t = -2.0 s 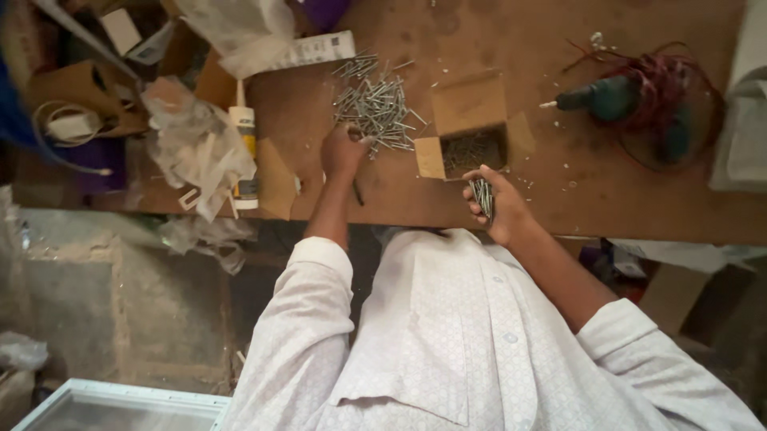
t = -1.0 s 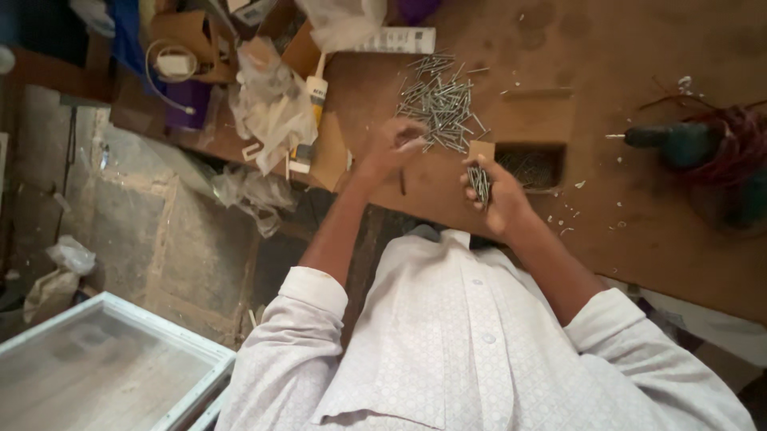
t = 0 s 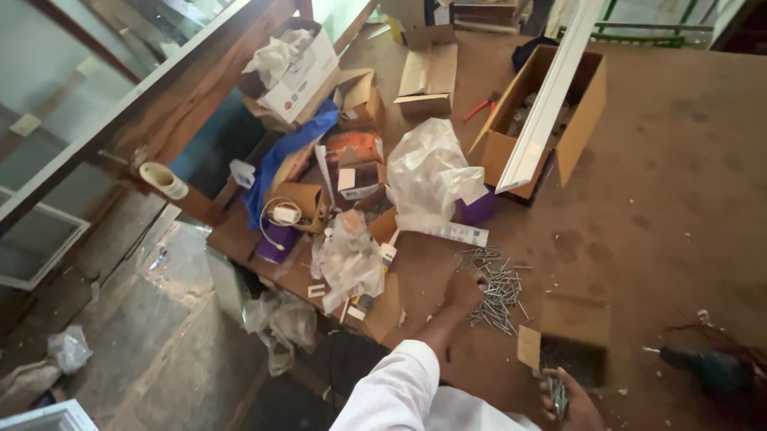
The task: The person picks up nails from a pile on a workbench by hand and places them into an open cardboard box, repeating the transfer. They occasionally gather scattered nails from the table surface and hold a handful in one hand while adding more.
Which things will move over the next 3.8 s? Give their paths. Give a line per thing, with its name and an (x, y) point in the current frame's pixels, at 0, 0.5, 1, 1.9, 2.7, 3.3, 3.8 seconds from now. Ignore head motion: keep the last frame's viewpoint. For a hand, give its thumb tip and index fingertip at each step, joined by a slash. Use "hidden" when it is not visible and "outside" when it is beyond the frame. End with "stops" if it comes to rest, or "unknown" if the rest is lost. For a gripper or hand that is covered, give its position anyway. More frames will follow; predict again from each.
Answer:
handful of steel nails: (557, 396) (548, 364) (556, 366) (589, 382) hidden hidden hidden
left hand: (486, 283)/(490, 279) (493, 284)/(496, 274) (485, 311)/(484, 300) (476, 297)/(473, 290) (489, 324)/(488, 318) (502, 331)/(503, 327) (494, 311)/(493, 307)
right hand: (559, 365)/(541, 368) (558, 340)/(538, 342) (562, 339)/(549, 344) (627, 370)/(594, 362) (553, 367)/(538, 367) (509, 360)/(502, 352) (562, 352)/(546, 332)

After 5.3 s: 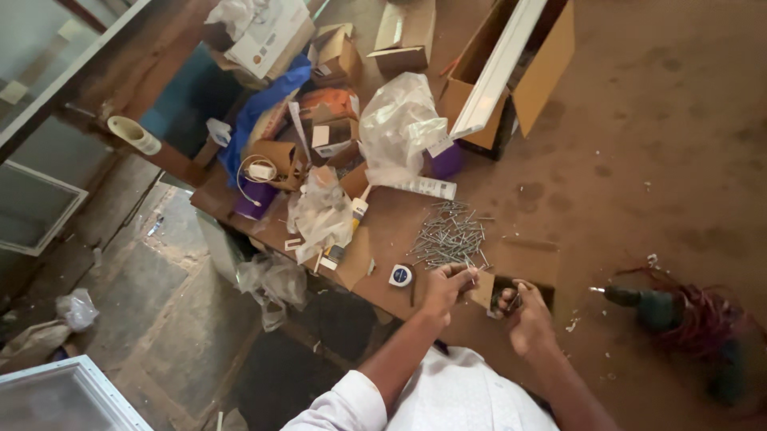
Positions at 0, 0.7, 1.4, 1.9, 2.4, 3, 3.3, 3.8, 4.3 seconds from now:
handful of steel nails: (514, 302) (502, 316) (502, 317) (510, 337) (539, 381) (489, 355) (489, 331) (456, 360) (475, 366)
left hand: (473, 270)/(472, 269) (498, 302)/(500, 295) (361, 298)/(356, 260) outside (479, 241)/(482, 240) (452, 229)/(454, 224) (471, 263)/(482, 252) (435, 244)/(436, 238) (439, 264)/(439, 256)
right hand: (521, 286)/(514, 283) (510, 290)/(499, 290) (513, 302)/(500, 305) (524, 321)/(510, 326) (562, 369)/(542, 370) (526, 348)/(499, 336) (531, 325)/(501, 312) (479, 341)/(462, 347) (491, 351)/(477, 350)

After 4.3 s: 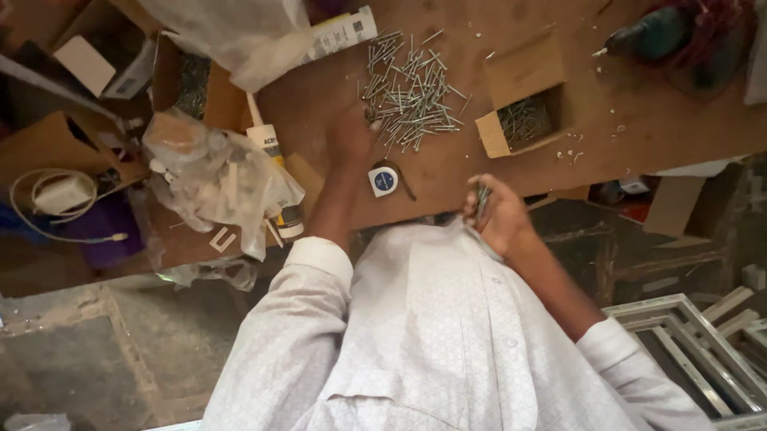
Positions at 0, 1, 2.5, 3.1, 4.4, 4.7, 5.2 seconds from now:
handful of steel nails: (482, 200) (522, 139) (516, 154) (531, 144) (540, 153) (532, 151) (514, 123)
left hand: (375, 122)/(368, 113) (384, 101)/(377, 92) (362, 134)/(348, 121) (389, 113)/(383, 107) (418, 129)/(418, 124) (418, 123)/(420, 117) (450, 96)/(445, 88)
right hand: (487, 176)/(474, 185) (536, 113)/(511, 122) (521, 128)/(504, 137) (543, 115)/(518, 127) (550, 125)/(529, 138) (540, 120)/(519, 135) (530, 89)/(503, 104)

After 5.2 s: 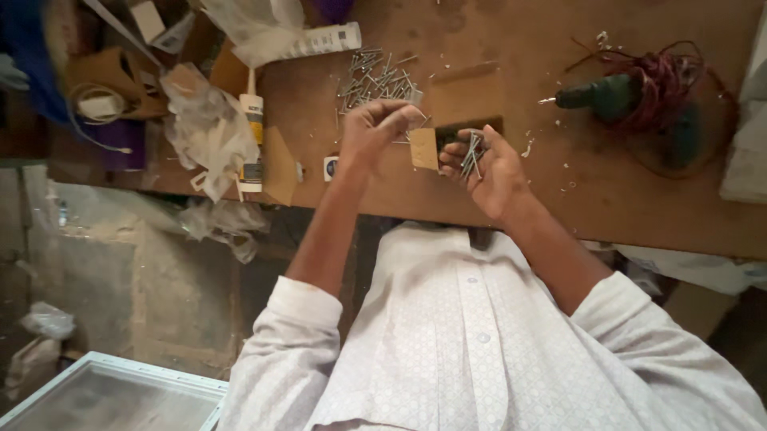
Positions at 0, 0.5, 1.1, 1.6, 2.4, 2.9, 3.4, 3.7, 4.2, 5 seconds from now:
handful of steel nails: (472, 156) (456, 161) (475, 158) (478, 187) hidden hidden hidden hidden hidden hidden
handful of steel nails: hidden hidden hidden hidden hidden hidden hidden hidden (483, 148) (488, 172)
left hand: (408, 112)/(411, 107) (415, 152)/(414, 147) (391, 133)/(384, 125) (382, 131)/(382, 108) (393, 149)/(395, 140) (393, 127)/(389, 121) (436, 133)/(442, 125) (419, 159)/(415, 149) (451, 156)/(440, 136) (367, 125)/(359, 102)
right hand: (491, 128)/(464, 136) (471, 139)/(447, 145) (479, 133)/(465, 142) (485, 165)/(468, 170) (547, 186)/(547, 174) (486, 156)/(470, 155) (474, 136)/(456, 139) (494, 142)/(472, 145) (513, 126)/(480, 134) (506, 154)/(485, 158)

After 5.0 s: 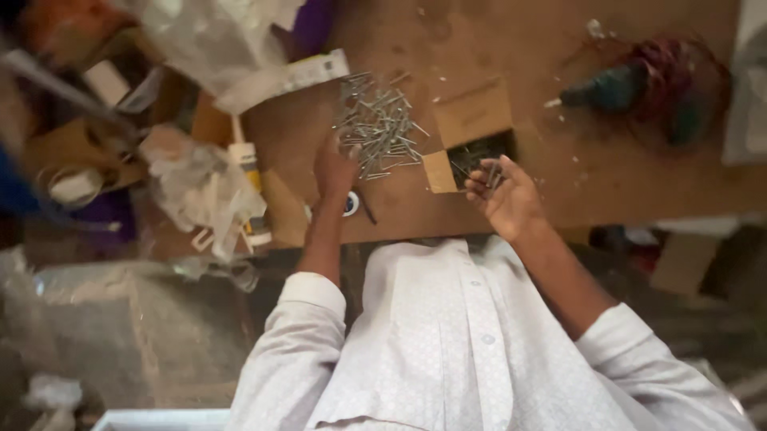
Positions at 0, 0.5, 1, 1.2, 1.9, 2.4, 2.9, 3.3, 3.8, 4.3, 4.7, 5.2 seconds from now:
handful of steel nails: (493, 177) (476, 197) (462, 193) (453, 192) (459, 215) (450, 199) (451, 211) (449, 215) (437, 216) (440, 214) (436, 198) (462, 189)
left hand: (358, 147)/(346, 126) (379, 143)/(378, 136) (404, 153)/(405, 149) (392, 143)/(399, 143) (388, 138)/(385, 130) (411, 176)/(419, 172) (355, 147)/(351, 134) (363, 135)/(356, 131) (357, 140)/(360, 131) (392, 168)/(394, 166) (392, 185)/(391, 179) (400, 186)/(398, 161)
right hand: (507, 157)/(487, 164) (500, 182)/(475, 183) (488, 177)/(462, 180) (478, 175)/(453, 178) (482, 200)/(457, 200) (485, 182)/(454, 181) (478, 193)/(452, 194) (475, 198)/(449, 198) (462, 197)/(438, 199) (467, 196)/(438, 197) (465, 179)/(435, 183) (475, 169)/(458, 176)

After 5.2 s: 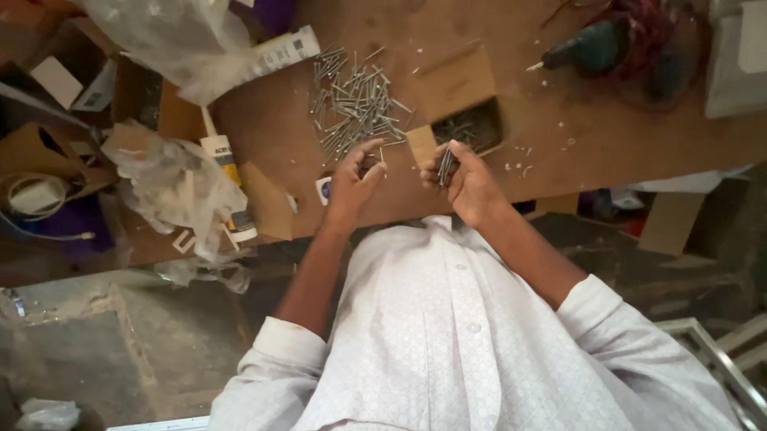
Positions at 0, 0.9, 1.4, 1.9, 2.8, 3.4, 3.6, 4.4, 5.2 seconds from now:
handful of steel nails: (446, 165) (460, 156) (488, 162) (457, 183) (441, 174) (449, 182) (441, 196) (485, 132) hidden
left hand: (383, 167)/(379, 141) (381, 174)/(366, 158) (342, 183)/(335, 171) (361, 166)/(360, 161) (387, 175)/(387, 166) (374, 151)/(379, 138) (364, 140)/(356, 113) (353, 126)/(349, 120) (418, 152)/(415, 142)
right hand: (458, 143)/(441, 152) (466, 131)/(450, 144) (489, 133)/(483, 161) (484, 156)/(455, 168) (471, 151)/(440, 156) (469, 160)/(445, 160) (456, 174)/(434, 178) (525, 131)/(514, 129) (454, 166)/(445, 150)

